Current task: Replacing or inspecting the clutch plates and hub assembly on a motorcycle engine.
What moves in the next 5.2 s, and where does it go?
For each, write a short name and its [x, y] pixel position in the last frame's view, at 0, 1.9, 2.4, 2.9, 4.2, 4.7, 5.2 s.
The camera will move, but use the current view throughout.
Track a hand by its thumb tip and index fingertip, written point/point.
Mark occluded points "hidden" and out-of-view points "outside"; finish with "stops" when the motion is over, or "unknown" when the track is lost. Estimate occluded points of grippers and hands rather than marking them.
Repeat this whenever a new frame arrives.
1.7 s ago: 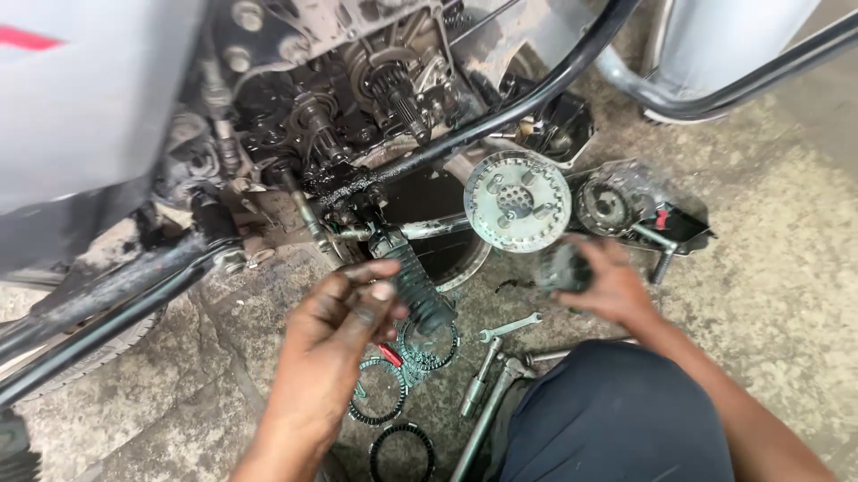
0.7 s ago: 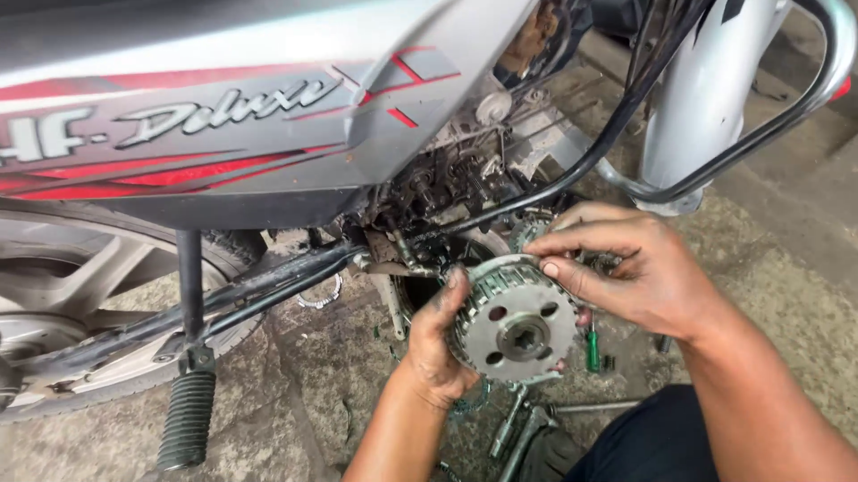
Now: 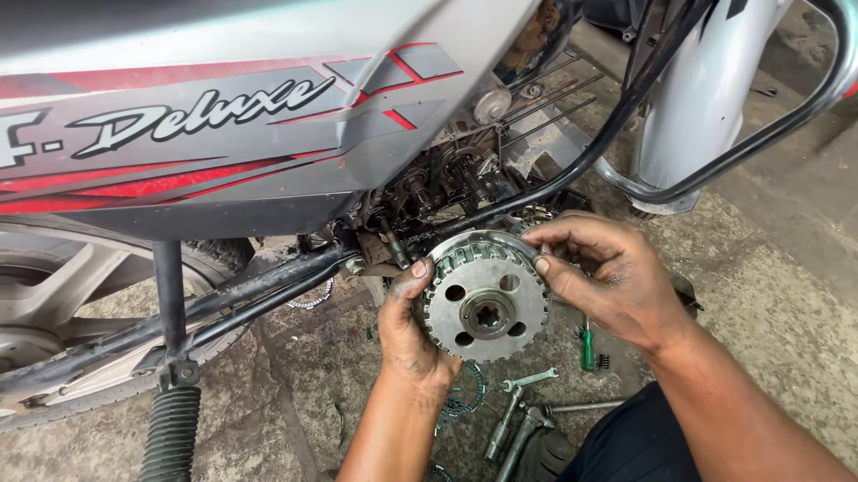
toothed metal clutch hub: [485, 300] hidden hidden [768, 126] [533, 278] [542, 290] [667, 198]
left hand: [421, 266]/[460, 251] [475, 271]/[468, 253] [494, 294]/[482, 271] [497, 266]/[486, 253] [475, 248]/[479, 252] [459, 238]/[481, 258] [464, 264]/[479, 254]

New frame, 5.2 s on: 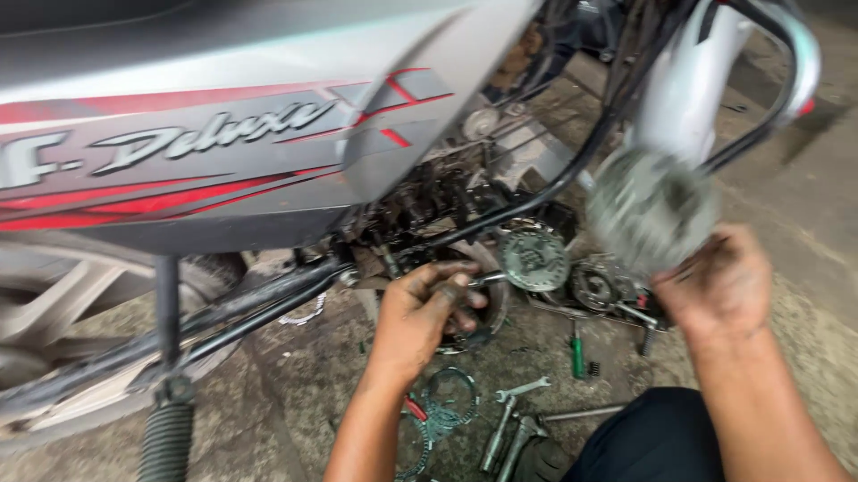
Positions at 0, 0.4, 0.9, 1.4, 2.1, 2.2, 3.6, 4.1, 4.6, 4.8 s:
toothed metal clutch hub: [652, 212] [706, 230] [769, 250] [655, 266] outside outside hidden hidden hidden hidden
clutch pressure plate with four posts: [534, 258] [534, 258] [567, 250] [638, 245] outside outside hidden hidden hidden hidden
left hand: [464, 283]/[477, 272] [495, 305]/[496, 291] [522, 264]/[517, 253] [612, 267]/[593, 254] [431, 443]/[426, 396] [416, 448]/[416, 401] [421, 419]/[414, 369] [394, 406]/[393, 358] [384, 386]/[377, 345] [381, 386]/[378, 343]
right hand: [710, 224]/[690, 210] outside [828, 286]/[805, 266] [722, 262]/[650, 251] outside outside outside/[850, 185] [622, 211]/[606, 219] [632, 212]/[616, 221] [634, 212]/[618, 219]

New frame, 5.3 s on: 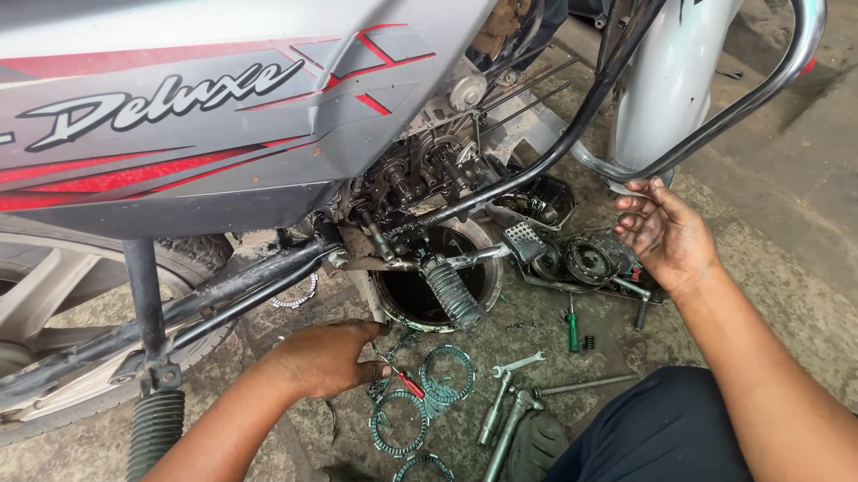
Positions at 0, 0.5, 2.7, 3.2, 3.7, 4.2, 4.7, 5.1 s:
clutch pressure plate with four posts: hidden hidden outside outside outside [544, 235] [541, 222] [565, 216]
right hand: [658, 180]/[635, 188] [674, 174]/[642, 187] outside outside [841, 226]/[851, 179] [602, 239]/[587, 217] [603, 221]/[582, 205] [642, 223]/[603, 191]

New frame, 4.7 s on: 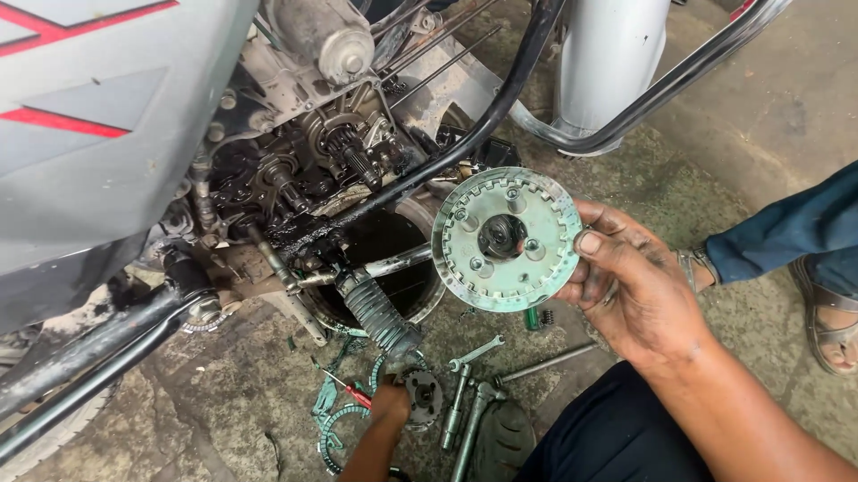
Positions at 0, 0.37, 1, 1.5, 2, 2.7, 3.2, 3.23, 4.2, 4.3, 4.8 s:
toothed metal clutch hub: [420, 398] outside stops
clutch pressure plate with four posts: [507, 240] [541, 252] outside outside outside [483, 422] [485, 414] [486, 416] [441, 338] [458, 328] [663, 195]
left hand: [402, 384]/[395, 377] [521, 357]/[532, 353] outside/[474, 385] outside/[466, 390] outside/[495, 403] [457, 378]/[483, 337] [435, 346]/[467, 326] [436, 346]/[467, 327] [384, 304]/[382, 269] [387, 303]/[382, 266] [385, 308]/[365, 256]
right hand: [590, 237]/[558, 208] [657, 265]/[593, 208] [682, 432]/[685, 385] [651, 435]/[651, 396] [651, 401]/[646, 363] [550, 342]/[563, 342] [588, 308]/[551, 293] [587, 315]/[554, 291] [535, 314]/[481, 292] [549, 301]/[489, 272] [671, 210]/[670, 206]

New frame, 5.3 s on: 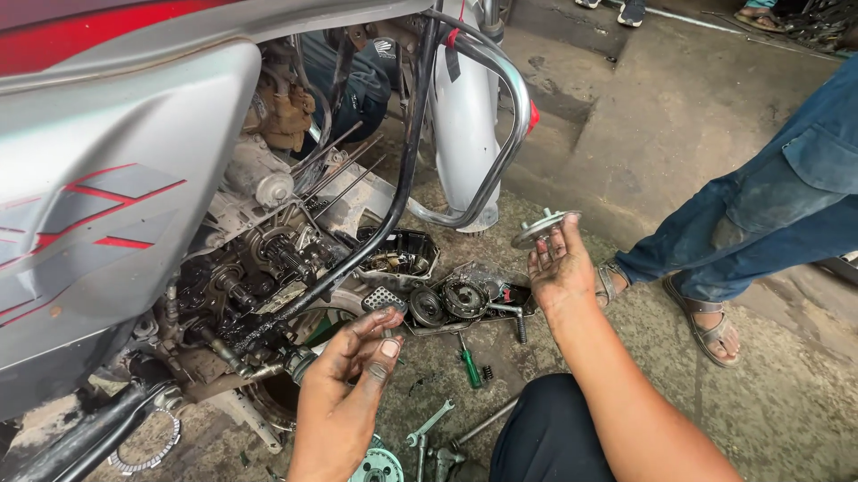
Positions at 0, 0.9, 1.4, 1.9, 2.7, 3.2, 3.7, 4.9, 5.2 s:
clutch pressure plate with four posts: [546, 229] [557, 216] [541, 232] [536, 229] [468, 287] [402, 345] [423, 339] stops
left hand: [390, 349]/[388, 316] [397, 349]/[405, 328] [392, 356]/[404, 339] [399, 356]/[408, 335] [420, 337]/[412, 314] [378, 340]/[378, 306] [403, 354]/[402, 303] [411, 362]/[394, 301] [412, 367]/[394, 300]
right hand: [573, 220]/[560, 223] [615, 216]/[577, 226] [597, 227]/[564, 234] [595, 229]/[562, 234] [536, 250]/[506, 240] [475, 294]/[455, 287] [485, 278]/[475, 273] [475, 274]/[465, 263] [476, 276]/[467, 263]

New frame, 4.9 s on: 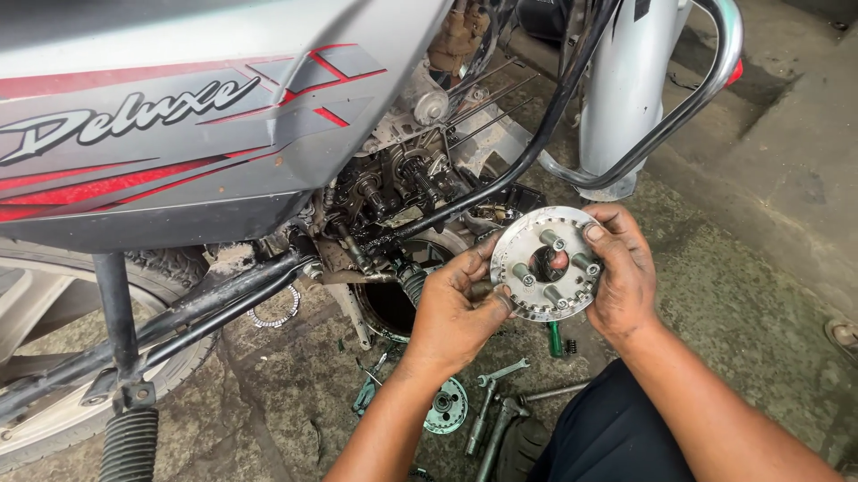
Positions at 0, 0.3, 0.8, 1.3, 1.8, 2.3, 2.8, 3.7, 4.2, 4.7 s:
clutch pressure plate with four posts: [548, 264] [552, 263] [540, 254] [529, 240] [551, 324] [462, 307] stops
small dark clutch springs: [570, 347] [570, 347] [570, 347] [570, 347] [551, 330] [543, 324] [564, 289] hidden hidden hidden
dark cloth rag: hidden hidden hidden hidden hidden hidden hidden outside outside [583, 274]
left hand: [508, 295]/[503, 236] [508, 300]/[503, 235] [509, 289]/[498, 239] [498, 283]/[478, 226] [479, 292]/[464, 249] [437, 290]/[433, 267] [305, 352]/[317, 348] unknown
right hand: [593, 229]/[584, 216] [595, 230]/[587, 216] [594, 230]/[585, 210] [579, 241]/[573, 202] [562, 320]/[564, 311] [552, 325]/[549, 310] [559, 294]/[561, 289] outside outside [571, 322]/[554, 290]

